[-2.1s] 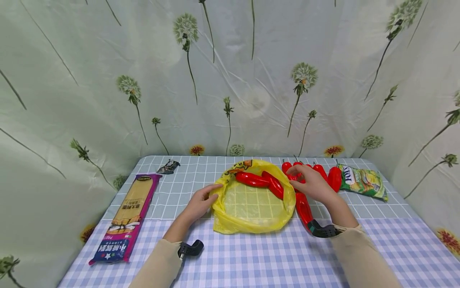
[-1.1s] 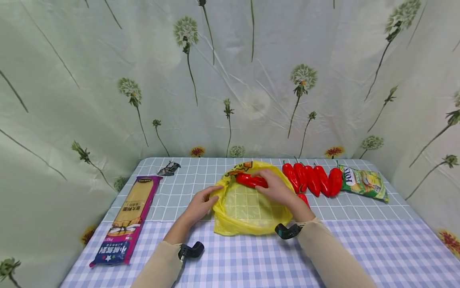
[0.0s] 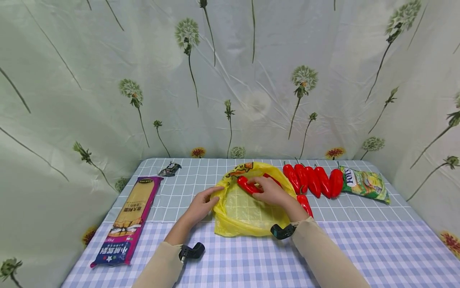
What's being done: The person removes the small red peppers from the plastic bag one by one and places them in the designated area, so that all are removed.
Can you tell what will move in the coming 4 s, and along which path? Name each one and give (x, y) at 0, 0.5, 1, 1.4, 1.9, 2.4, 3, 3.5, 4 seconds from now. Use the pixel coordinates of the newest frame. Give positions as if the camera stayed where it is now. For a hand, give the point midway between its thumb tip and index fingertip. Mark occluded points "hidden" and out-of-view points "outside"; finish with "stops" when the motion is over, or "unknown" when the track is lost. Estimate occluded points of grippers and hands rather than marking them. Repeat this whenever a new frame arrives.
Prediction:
small red pepper: (249, 186) (248, 192) (250, 199) (251, 202) (252, 201) (260, 194) (278, 195) (291, 197) (303, 195)
right hand: (248, 190) (246, 197) (248, 202) (250, 205) (252, 205) (258, 197) (276, 194) (289, 194) (302, 192)

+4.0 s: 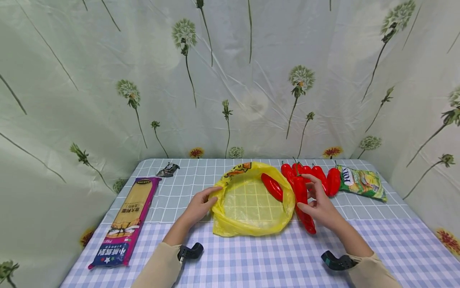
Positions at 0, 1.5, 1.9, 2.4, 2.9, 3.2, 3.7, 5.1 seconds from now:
small red pepper: (301, 194) (316, 207) (316, 209) stops
right hand: (299, 192) (313, 198) (314, 202) (313, 203) (314, 203) (314, 203) (314, 200) (288, 184)

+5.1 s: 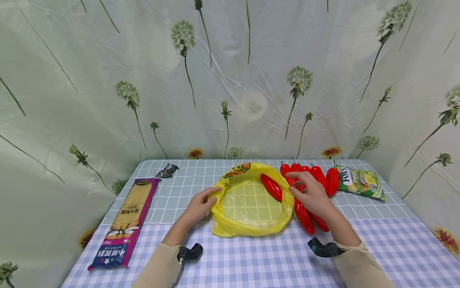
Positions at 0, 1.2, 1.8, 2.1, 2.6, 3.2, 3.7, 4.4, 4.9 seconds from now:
small red pepper: (271, 187) (269, 183) (270, 185) (270, 185) (266, 193) (258, 198) (258, 199) (259, 205) (258, 204)
right hand: (287, 184) (263, 183) (262, 185) (262, 186) (260, 189) (255, 197) (253, 202) stops

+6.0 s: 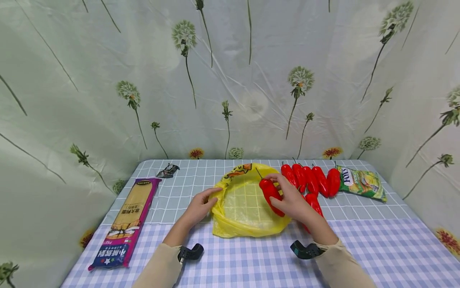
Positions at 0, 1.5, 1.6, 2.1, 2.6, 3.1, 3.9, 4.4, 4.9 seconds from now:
small red pepper: (272, 197) (292, 189) (294, 189) (301, 189) (307, 188) (316, 191) (329, 202) (329, 207) hidden
right hand: (266, 191) (287, 181) (289, 180) (296, 179) (303, 178) (311, 179) (321, 190) (324, 194) unknown

